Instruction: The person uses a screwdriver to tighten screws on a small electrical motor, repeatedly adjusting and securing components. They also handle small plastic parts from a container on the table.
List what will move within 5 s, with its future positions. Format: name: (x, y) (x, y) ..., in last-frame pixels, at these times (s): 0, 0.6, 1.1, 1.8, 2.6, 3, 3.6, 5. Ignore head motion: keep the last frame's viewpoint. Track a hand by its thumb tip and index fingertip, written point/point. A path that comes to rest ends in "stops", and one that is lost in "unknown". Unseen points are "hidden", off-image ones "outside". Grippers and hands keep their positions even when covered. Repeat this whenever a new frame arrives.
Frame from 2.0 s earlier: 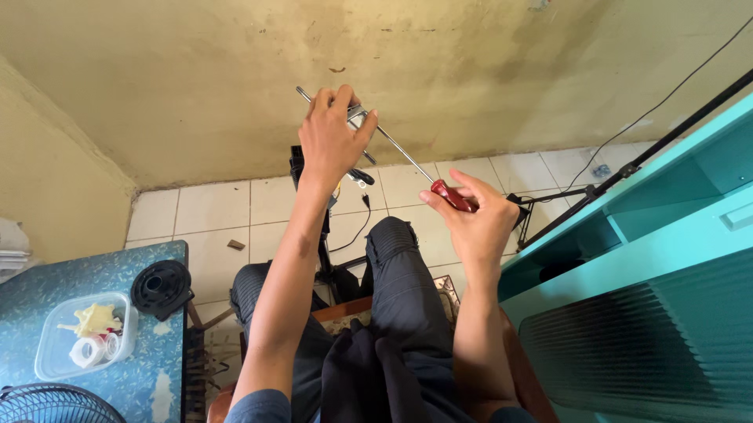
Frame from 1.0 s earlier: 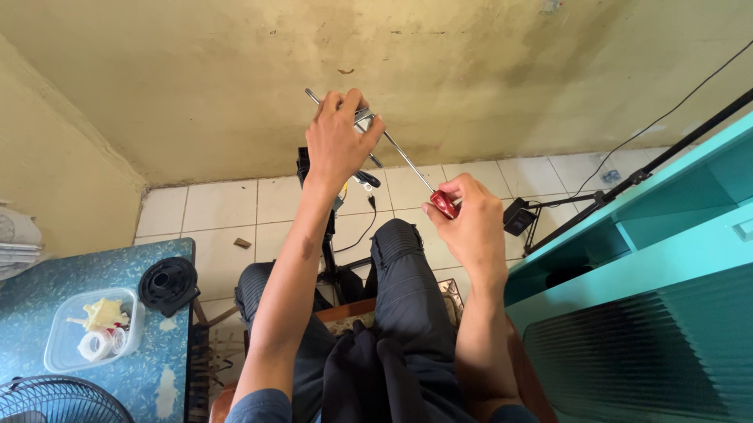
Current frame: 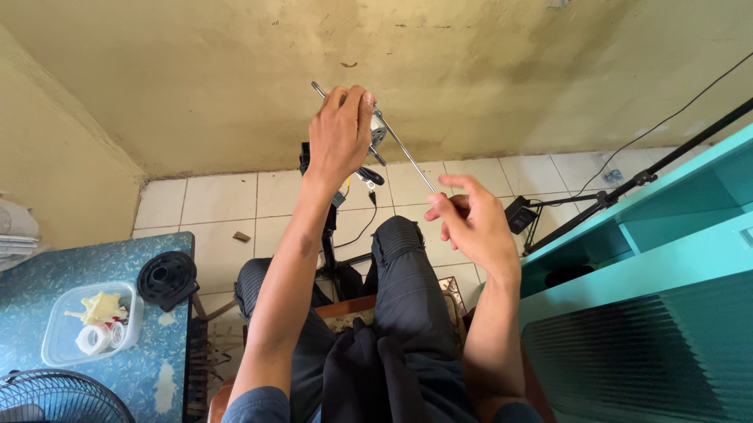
red-handled screwdriver: (428, 183) (428, 184) (434, 183) (431, 183) (433, 186) (433, 185) (437, 181) (456, 167)
silver electric fan motor: (362, 125) (362, 126) (364, 127) (362, 127) (364, 130) (364, 130) (365, 130) (353, 144)
left hand: (368, 95)/(367, 105) (367, 97)/(370, 106) (367, 97)/(368, 105) (369, 96)/(364, 105) (370, 100)/(365, 107) (370, 101)/(365, 107) (371, 102)/(365, 109) (364, 99)/(352, 76)
right hand: (432, 200)/(438, 184) (432, 200)/(432, 198) (437, 197)/(437, 201) (443, 193)/(433, 188) (439, 204)/(448, 194) (443, 203)/(448, 196) (441, 198)/(454, 186) (470, 192)/(462, 182)

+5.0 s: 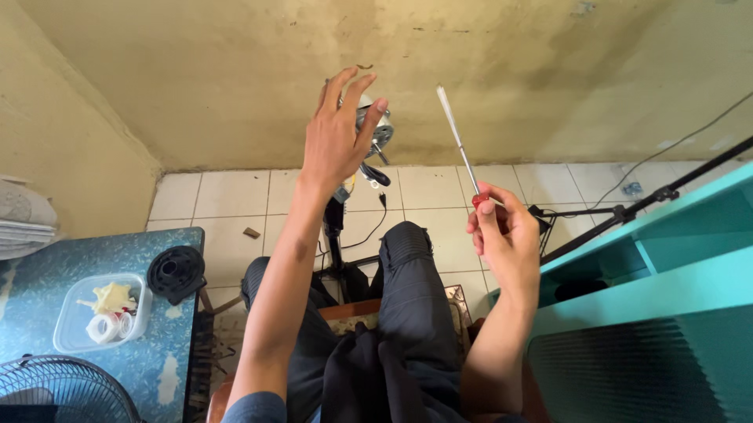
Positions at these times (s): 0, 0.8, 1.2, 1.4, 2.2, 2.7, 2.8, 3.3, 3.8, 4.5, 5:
red-handled screwdriver: (471, 174) (164, 202) (127, 249) (160, 266) (136, 279) (134, 291) (134, 289) (116, 303) (115, 313) (118, 319) (118, 319)
left hand: (382, 101)/(371, 78) (159, 194)/(202, 186) (116, 245)/(157, 221) (157, 267)/(175, 250) (142, 277)/(105, 266) (74, 332)/(50, 319) (90, 341)/(82, 342) (113, 357)/(105, 346) (119, 353)/(111, 344) (142, 347)/(141, 347) (145, 347)/(137, 346)
right hand: (483, 200)/(475, 189) (313, 168)/(226, 199) (208, 214)/(194, 208) (185, 245)/(170, 240) (123, 294)/(110, 300) (106, 329)/(108, 316) (104, 321)/(105, 309) (108, 327)/(105, 315) (107, 330)/(103, 322) (117, 327)/(113, 321) (114, 326)/(111, 318)

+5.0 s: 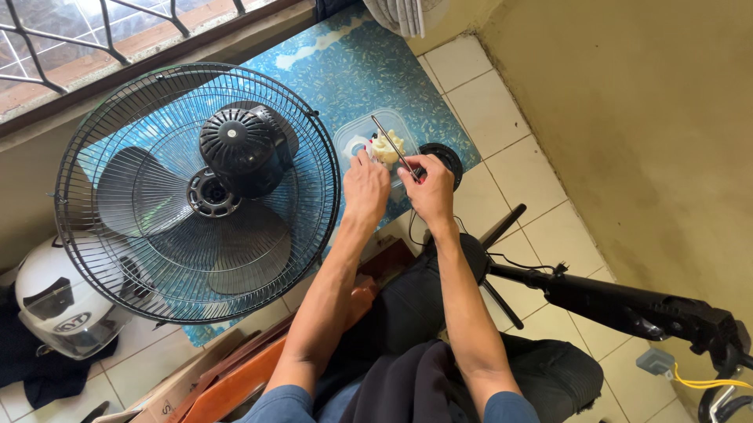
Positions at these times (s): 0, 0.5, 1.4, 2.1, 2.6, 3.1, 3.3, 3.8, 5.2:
red-handled screwdriver: (406, 166) (402, 169) (574, 242) outside outside outside outside outside outside
silver electric fan motor: (726, 408) (726, 408) (726, 408) (726, 408) (726, 408) (726, 408) (726, 408) (726, 408) outside
small metal screw: hidden hidden (529, 228) outside outside outside outside outside outside
left hand: (375, 183)/(373, 175) (378, 185)/(377, 179) (525, 235)/(529, 222) outside/(742, 422) outside outside outside outside outside
right hand: (399, 167)/(404, 158) (396, 168)/(400, 160) (531, 231)/(530, 217) outside outside outside outside outside outside

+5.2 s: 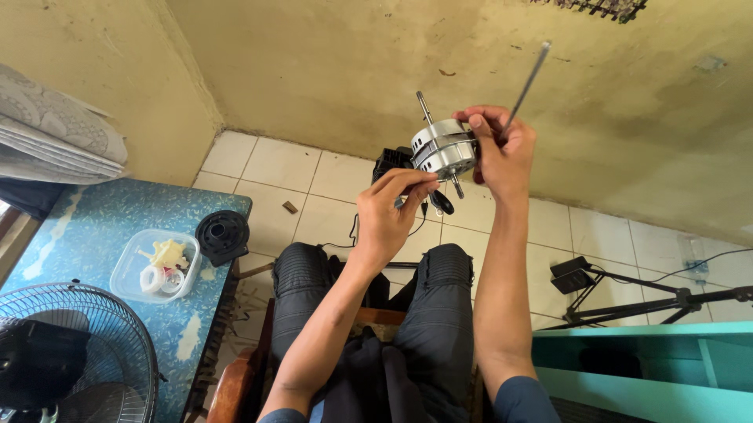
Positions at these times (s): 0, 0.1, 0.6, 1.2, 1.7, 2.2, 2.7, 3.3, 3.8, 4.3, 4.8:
red-handled screwdriver: (513, 115) (513, 117) (508, 147) (505, 118) (488, 91) (483, 95) (473, 98) (475, 101) (473, 103) (482, 109) (487, 109)
left hand: (430, 184)/(430, 174) (431, 184)/(429, 175) (401, 158)/(399, 148) (408, 134)/(408, 125) (417, 144)/(418, 135) (417, 140)/(420, 130) (423, 144)/(427, 123) (427, 151)/(428, 129) (429, 148)/(424, 124) (441, 156)/(426, 130) (426, 145)/(430, 129)
right hand: (473, 112)/(468, 112) (474, 113)/(468, 113) (470, 139)/(467, 137) (464, 123)/(468, 118) (442, 113)/(448, 105) (443, 112)/(445, 107) (446, 115)/(446, 109) (445, 116)/(445, 109) (442, 119)/(444, 111) (448, 124)/(453, 112) (445, 137)/(450, 126)

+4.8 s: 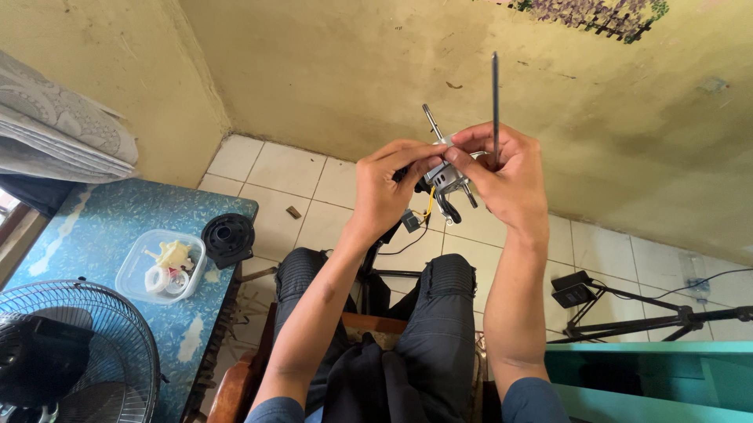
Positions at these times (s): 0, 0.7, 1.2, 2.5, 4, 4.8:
red-handled screwdriver: (495, 127) (488, 169) (469, 189) (499, 193) stops
silver electric fan motor: (451, 165) (454, 162) (457, 163) (460, 153) stops
left hand: (434, 161)/(439, 145) (429, 151)/(429, 142) (436, 150)/(434, 141) (448, 159)/(451, 150) (449, 161)/(454, 152) (452, 165)/(455, 152)
right hand: (453, 153)/(458, 142) (454, 174)/(460, 171) (448, 187)/(455, 172) (469, 179)/(474, 166) stops

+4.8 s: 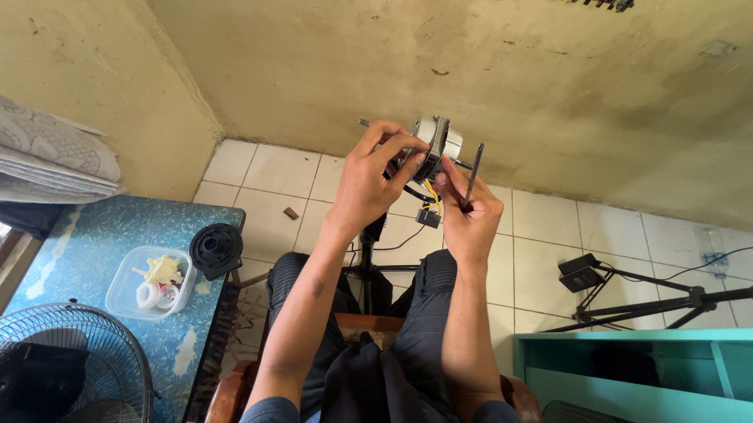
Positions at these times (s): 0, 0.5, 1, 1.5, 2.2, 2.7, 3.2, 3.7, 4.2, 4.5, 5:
red-handled screwdriver: (472, 182) (472, 182) (472, 181) (471, 182) (470, 182) (469, 182) (470, 178) (472, 185) (468, 217) stops
left hand: (421, 159)/(423, 145) (418, 160)/(424, 145) (414, 164)/(421, 136) (417, 163)/(428, 145) (418, 163)/(429, 144) (414, 167)/(427, 137) (431, 174)/(424, 137) (425, 163)/(420, 138) stops
right hand: (440, 176)/(445, 159) (440, 176)/(446, 158) (440, 176)/(447, 159) (439, 175)/(446, 157) (439, 176)/(446, 156) (439, 175)/(447, 157) (440, 173)/(444, 155) (463, 208)/(472, 202) (475, 242)/(477, 236) stops

